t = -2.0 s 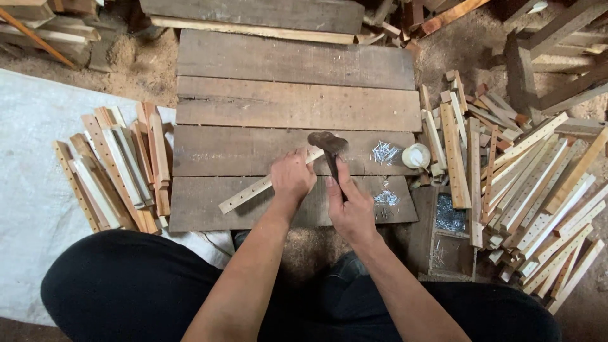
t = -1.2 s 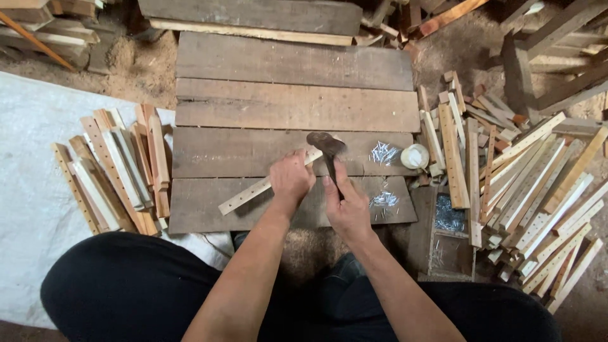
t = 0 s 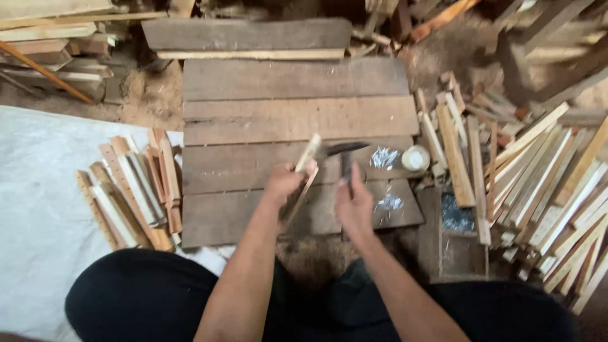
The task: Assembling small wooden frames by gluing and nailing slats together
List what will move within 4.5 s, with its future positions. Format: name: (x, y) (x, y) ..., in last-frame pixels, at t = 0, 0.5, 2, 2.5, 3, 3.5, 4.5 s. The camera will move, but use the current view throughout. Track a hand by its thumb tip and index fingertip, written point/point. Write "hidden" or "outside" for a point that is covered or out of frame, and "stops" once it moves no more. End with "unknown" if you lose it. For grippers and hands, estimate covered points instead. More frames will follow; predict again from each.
dark metal hammer: (346, 165) (353, 177) (351, 196) (351, 196) (351, 196) (354, 176) (339, 171)
wooden frame of drilled slats: (299, 181) (305, 175) (286, 190) stops
left hand: (310, 173)/(306, 176) (321, 167)/(310, 173) (340, 173)/(339, 169) (317, 167)/(322, 169) (316, 169)/(323, 170) (315, 164)/(315, 162) (313, 166)/(318, 163)
right hand: (340, 182)/(349, 160) (344, 187)/(352, 199) (346, 165)/(346, 162) (339, 161)/(338, 159) (324, 171)/(332, 163) (346, 188)/(346, 196) (334, 191)/(340, 168)

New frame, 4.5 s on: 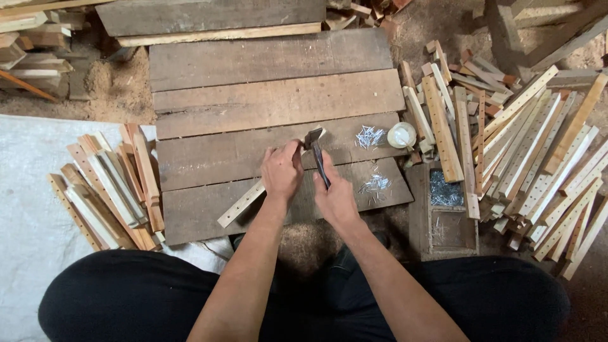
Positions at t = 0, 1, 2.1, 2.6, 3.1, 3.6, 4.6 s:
dark metal hammer: (318, 156) (316, 154) (309, 154) (308, 151) (314, 151) (332, 163) (336, 189)
wooden frame of drilled slats: (270, 179) (268, 180) (274, 183) (273, 182) (272, 185) (278, 169) (288, 185)
left hand: (296, 151)/(301, 148) (299, 153)/(299, 148) (298, 165)/(293, 158) (296, 162)/(292, 162) (299, 159)/(290, 168) (279, 149)/(269, 146) (322, 167)/(314, 164)
right hand: (318, 176)/(323, 152) (323, 174)/(325, 151) (316, 174)/(318, 148) (316, 172)/(317, 144) (317, 170)/(323, 146) (332, 173)/(338, 159) (363, 147)/(371, 141)

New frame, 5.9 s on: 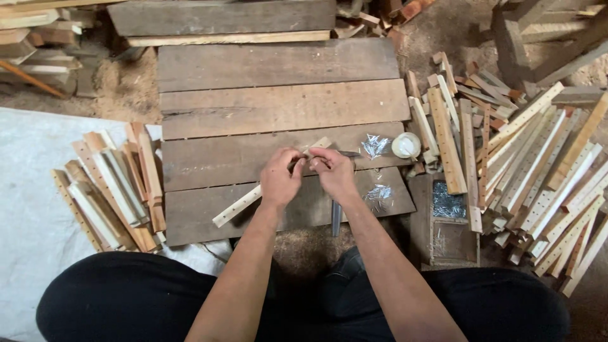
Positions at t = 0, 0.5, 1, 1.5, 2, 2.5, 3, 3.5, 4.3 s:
dark metal hammer: (336, 201) (336, 201) (336, 201) (345, 169) (333, 165) (328, 166) (331, 161) (324, 160) (325, 159)
right hand: (314, 162)/(310, 148) (307, 162)/(308, 151) (325, 164)/(325, 163) (337, 183)/(334, 191) (334, 187)/(338, 166) (328, 190)/(334, 165) (331, 185)/(337, 161) (326, 180)/(327, 158) (329, 183)/(332, 160)

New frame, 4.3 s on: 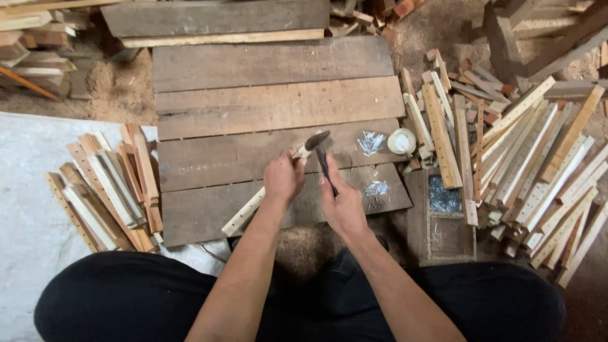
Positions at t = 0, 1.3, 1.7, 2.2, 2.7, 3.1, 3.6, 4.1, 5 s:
dark metal hammer: (321, 157) (330, 149) (324, 155) (313, 159) (331, 169) stops
wooden frame of drilled slats: (272, 184) (271, 183) (271, 185) (270, 185) (292, 181) (276, 180) (91, 188) (72, 203) hidden
left hand: (303, 162)/(296, 155) (305, 159)/(297, 159) (302, 160)/(295, 161) (300, 161)/(295, 165) (283, 152)/(293, 169) (273, 149)/(274, 158) (121, 188)/(118, 195) (99, 205)/(105, 200) (373, 149)/(372, 140)
right hand: (326, 180)/(329, 157) (327, 173)/(327, 150) (322, 178)/(330, 153) (316, 184)/(318, 156) (331, 180)/(333, 181) (281, 197)/(282, 201) (149, 214)/(137, 202) (130, 222)/(132, 218) (378, 149)/(373, 143)

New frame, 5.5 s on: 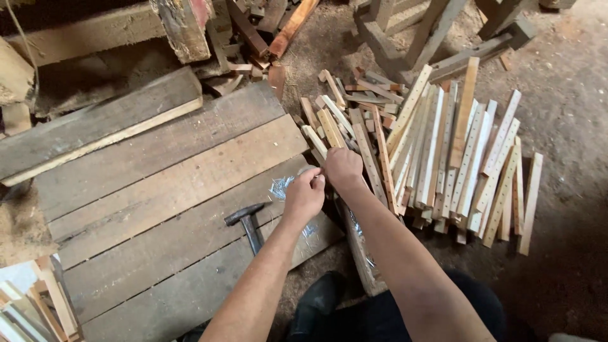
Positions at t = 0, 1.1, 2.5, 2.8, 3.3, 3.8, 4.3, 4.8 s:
short pale wooden slat: (316, 143) (195, 270) (201, 267) stops
left hand: (323, 177)/(321, 171) (208, 247)/(209, 245) (279, 248)/(278, 242) (276, 249)/(275, 242) (267, 249)/(268, 242) (232, 249)/(236, 245) (223, 256)/(229, 261) (221, 250)/(225, 256)
right hand: (335, 155)/(337, 154) (231, 262)/(226, 249) (317, 247)/(317, 246) (309, 244)/(309, 241) (292, 244)/(292, 242) (239, 251)/(237, 249) (231, 261)/(232, 267) (227, 255)/(228, 256)

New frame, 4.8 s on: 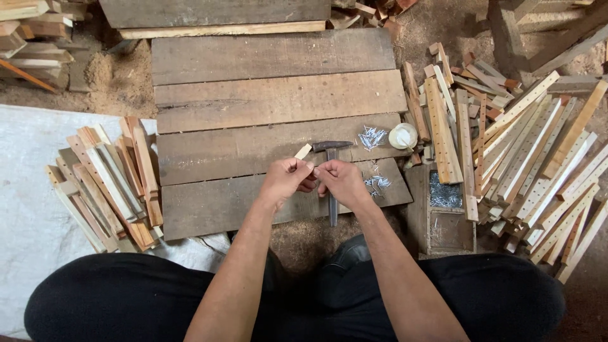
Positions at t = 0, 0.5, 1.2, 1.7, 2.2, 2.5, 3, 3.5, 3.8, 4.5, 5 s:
dark metal hammer: (333, 157) (333, 157) (333, 157) (339, 159) (323, 155) (321, 154) (323, 152) (319, 152) (322, 149) (314, 154) (339, 157)
left hand: (314, 165)/(312, 173) (307, 160)/(311, 168) (299, 150)/(300, 150) (300, 153)/(301, 152) (304, 154)/(304, 150) (303, 152)/(301, 153) (304, 157)/(303, 149) (302, 157)/(304, 151) (303, 157)/(304, 151) (303, 156)/(297, 144) (308, 154)/(301, 138)
right hand: (316, 172)/(316, 174) (312, 168)/(311, 168) (319, 177)/(338, 174) (330, 171)/(332, 179) (330, 175)/(328, 154) (328, 177)/(329, 153) (326, 174)/(328, 149) (325, 176)/(325, 149) (327, 172)/(332, 148) (315, 176)/(317, 149) (329, 167)/(338, 156)

